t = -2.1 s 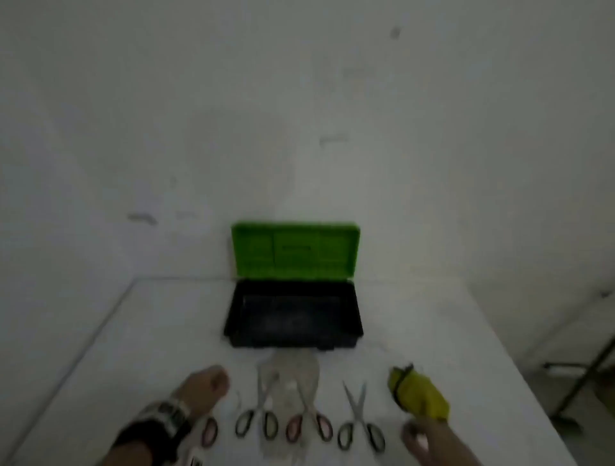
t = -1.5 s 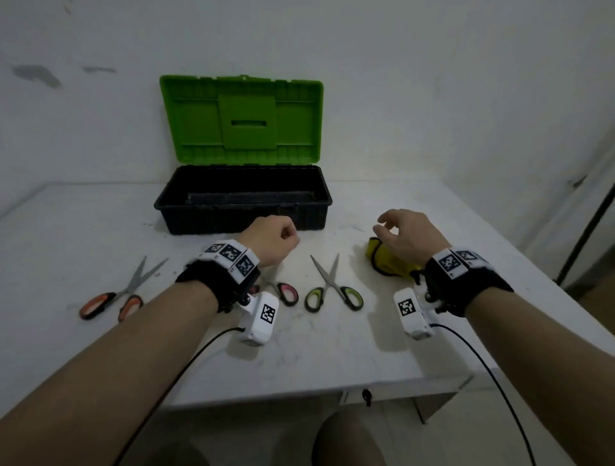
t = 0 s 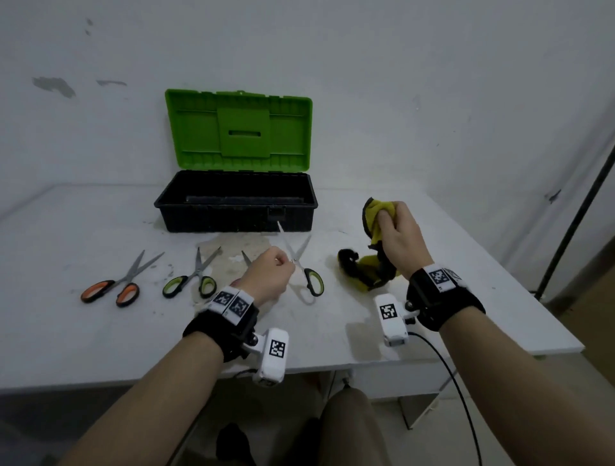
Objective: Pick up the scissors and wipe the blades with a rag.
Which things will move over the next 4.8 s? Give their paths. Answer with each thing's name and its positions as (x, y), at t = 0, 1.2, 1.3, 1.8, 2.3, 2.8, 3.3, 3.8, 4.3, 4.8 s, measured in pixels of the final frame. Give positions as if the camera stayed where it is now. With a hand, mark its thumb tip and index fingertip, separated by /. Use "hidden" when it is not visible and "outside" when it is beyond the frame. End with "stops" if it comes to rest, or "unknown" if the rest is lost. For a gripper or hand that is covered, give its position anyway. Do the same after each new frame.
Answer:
green-and-black-handled scissors: (296, 262) (298, 277) (297, 278) (299, 280) (305, 285) (308, 286) (307, 283) (308, 286) (310, 289) (314, 286)
yellow and black rag: (373, 248) (336, 286) (337, 288) (343, 276) (312, 275) (335, 282) (328, 285) (341, 282) (345, 284) (332, 291)
left hand: (289, 264)/(288, 267) (306, 279)/(289, 292) (305, 279)/(288, 292) (306, 279)/(293, 294) (314, 288)/(300, 299) (316, 287)/(300, 302) (313, 283)/(299, 299) (314, 288)/(299, 304) (316, 291)/(299, 307) (319, 291)/(306, 301)
right hand: (383, 211)/(379, 216) (334, 271)/(325, 262) (333, 269)/(327, 265) (346, 259)/(336, 245) (312, 284)/(306, 280) (331, 267)/(328, 263) (320, 281)/(317, 272) (338, 253)/(337, 252) (341, 256)/(340, 257) (325, 274)/(322, 276)

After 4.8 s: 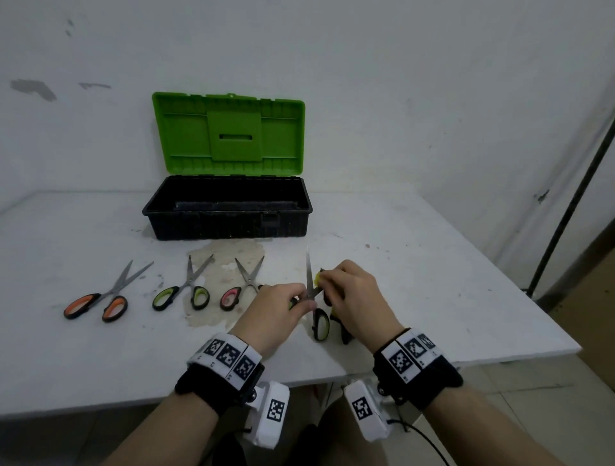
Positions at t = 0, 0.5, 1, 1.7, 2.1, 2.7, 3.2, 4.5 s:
green-and-black-handled scissors: (311, 295) (310, 291) (306, 296) (309, 308) (307, 311) (314, 311) (312, 311) (309, 308)
yellow and black rag: (330, 300) (324, 297) (355, 292) (329, 313) (330, 323) (334, 325) (329, 321) (331, 333)
left hand: (317, 299)/(303, 311) (319, 295)/(305, 308) (312, 298)/(299, 312) (311, 300)/(305, 312) (310, 305)/(299, 315) (316, 304)/(307, 316) (314, 300)/(303, 312) (299, 290)/(304, 303)
right hand: (322, 282)/(320, 284) (319, 286)/(316, 288) (367, 251)/(363, 251) (309, 292)/(303, 283) (306, 299)/(299, 293) (316, 288)/(311, 285) (310, 282)/(305, 282) (307, 295)/(304, 296)

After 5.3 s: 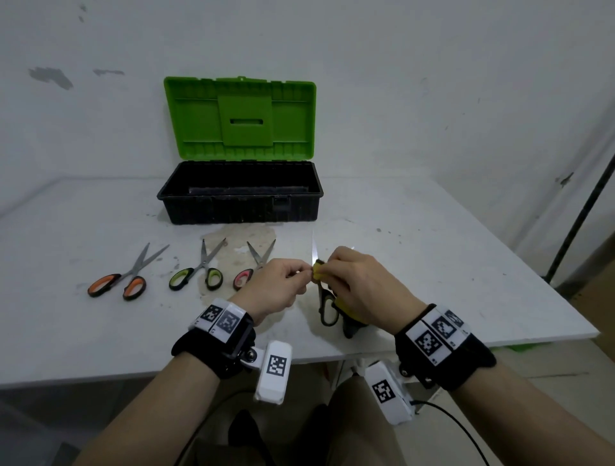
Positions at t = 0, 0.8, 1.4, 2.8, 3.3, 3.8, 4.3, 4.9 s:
green-and-black-handled scissors: (320, 287) (313, 276) (315, 276) (299, 256) (294, 266) (306, 265) (310, 274) (305, 275)
yellow and black rag: (344, 313) (338, 305) (339, 306) (346, 285) (344, 287) (331, 291) (346, 289) (351, 283)
left hand: (312, 270)/(319, 282) (299, 273)/(313, 278) (300, 275)/(314, 279) (302, 258)/(300, 265) (300, 271)/(295, 274) (305, 268)/(301, 278) (306, 273)/(301, 282) (302, 274)/(298, 282)
right hand: (322, 277)/(317, 278) (326, 271)/(322, 272) (327, 273)/(325, 275) (346, 238)/(343, 242) (333, 256)/(331, 249) (315, 267)/(313, 261) (337, 248)/(335, 257) (350, 241)/(345, 240)

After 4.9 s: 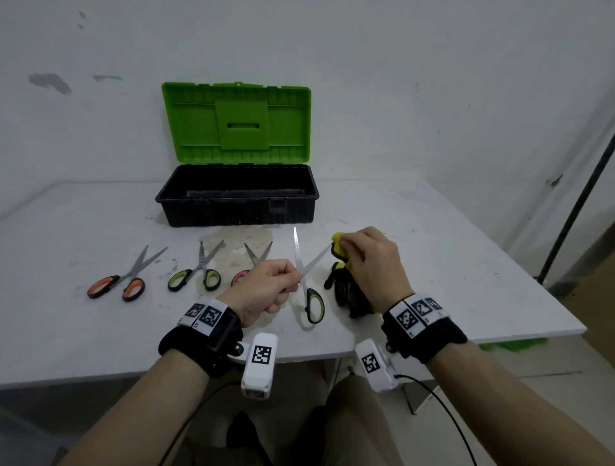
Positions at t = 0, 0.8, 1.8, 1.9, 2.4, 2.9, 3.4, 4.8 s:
green-and-black-handled scissors: (302, 275) (307, 276) (307, 273) (303, 275) (306, 284) (307, 291) (313, 289) (308, 287)
yellow and black rag: (346, 282) (342, 291) (337, 296) (345, 287) (346, 295) (335, 297) (343, 282) (349, 283)
left hand: (299, 274)/(295, 282) (303, 275)/(300, 283) (305, 273)/(303, 280) (300, 274)/(299, 281) (304, 285)/(301, 290) (304, 282)/(307, 288) (309, 286)/(312, 291) (303, 282)/(307, 289)
right hand: (345, 241)/(340, 241) (331, 254)/(330, 253) (323, 266)/(324, 266) (341, 254)/(340, 255) (337, 262)/(337, 263) (323, 274)/(319, 267) (338, 248)/(335, 250) (307, 298)/(304, 299)

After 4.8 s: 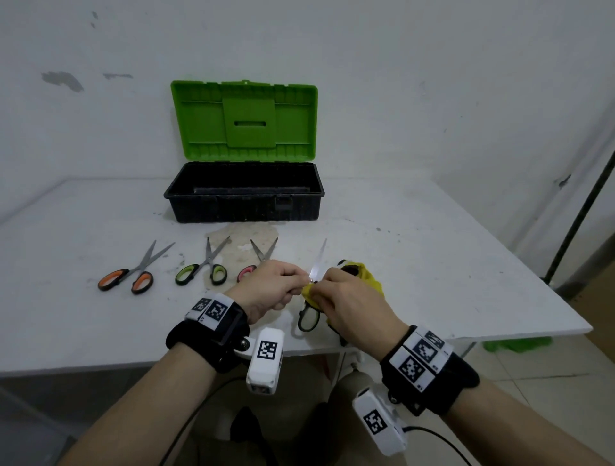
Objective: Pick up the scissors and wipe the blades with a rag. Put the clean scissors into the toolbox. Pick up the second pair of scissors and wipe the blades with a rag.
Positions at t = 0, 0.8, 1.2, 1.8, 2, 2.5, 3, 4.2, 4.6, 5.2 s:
green-and-black-handled scissors: (312, 282) (315, 274) (317, 270) (322, 267) (320, 265) (321, 251) (313, 231) (290, 169) (283, 179) hidden
yellow and black rag: (354, 279) (329, 298) (327, 297) (327, 296) (352, 285) (363, 281) (357, 293) stops
left hand: (308, 277)/(312, 284) (308, 271)/(316, 274) (306, 268)/(321, 274) (308, 264)/(324, 273) (302, 264)/(316, 266) (304, 256)/(319, 254) (299, 239)/(312, 232) (232, 176)/(231, 175) (161, 182)/(168, 193) (170, 191)/(171, 192)
right hand: (312, 292)/(309, 293) (320, 275)/(317, 277) (320, 273)/(319, 277) (322, 279)/(323, 283) (351, 250)/(348, 256) (363, 246)/(368, 243) (329, 244)/(329, 252) (288, 182)/(300, 198) (277, 184)/(293, 184) (285, 187)/(293, 188)

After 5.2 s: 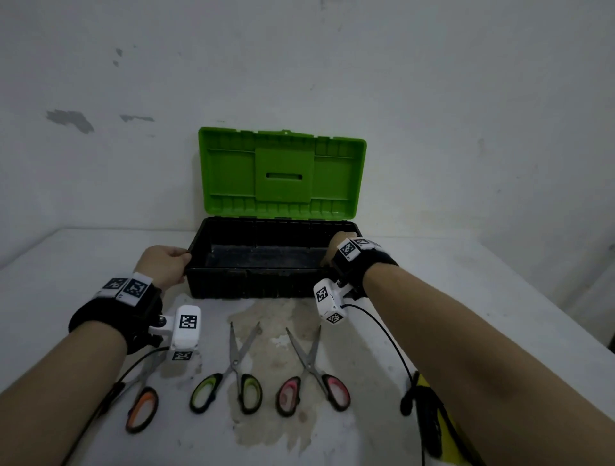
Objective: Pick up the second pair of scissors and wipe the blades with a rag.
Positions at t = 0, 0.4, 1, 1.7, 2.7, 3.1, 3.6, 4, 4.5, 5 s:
yellow and black rag: (434, 419) (434, 419) (429, 397) (446, 423) (422, 436) (430, 446) (446, 434) (445, 424) (447, 433) (443, 431)
red-and-black-handled scissors: (309, 368) (309, 368) (312, 373) (342, 382) (377, 401) (383, 400) (378, 409) (382, 416) (383, 407) (382, 417)
left hand: (186, 257)/(186, 256) (243, 289)/(235, 278) (304, 391)/(295, 399) (335, 399)/(337, 412) (376, 405)/(384, 432) (387, 410)/(392, 433) (378, 413)/(382, 438) (382, 424)/(385, 449) (386, 414)/(381, 428) (384, 419)/(379, 435)
right hand: (326, 255)/(334, 254) (390, 290)/(396, 295) (444, 367)/(471, 382) (432, 367)/(419, 371) (402, 398)/(396, 392) (400, 406)/(392, 396) (432, 378)/(421, 376) (435, 360)/(422, 359) (439, 371)/(425, 373) (440, 373)/(427, 370)

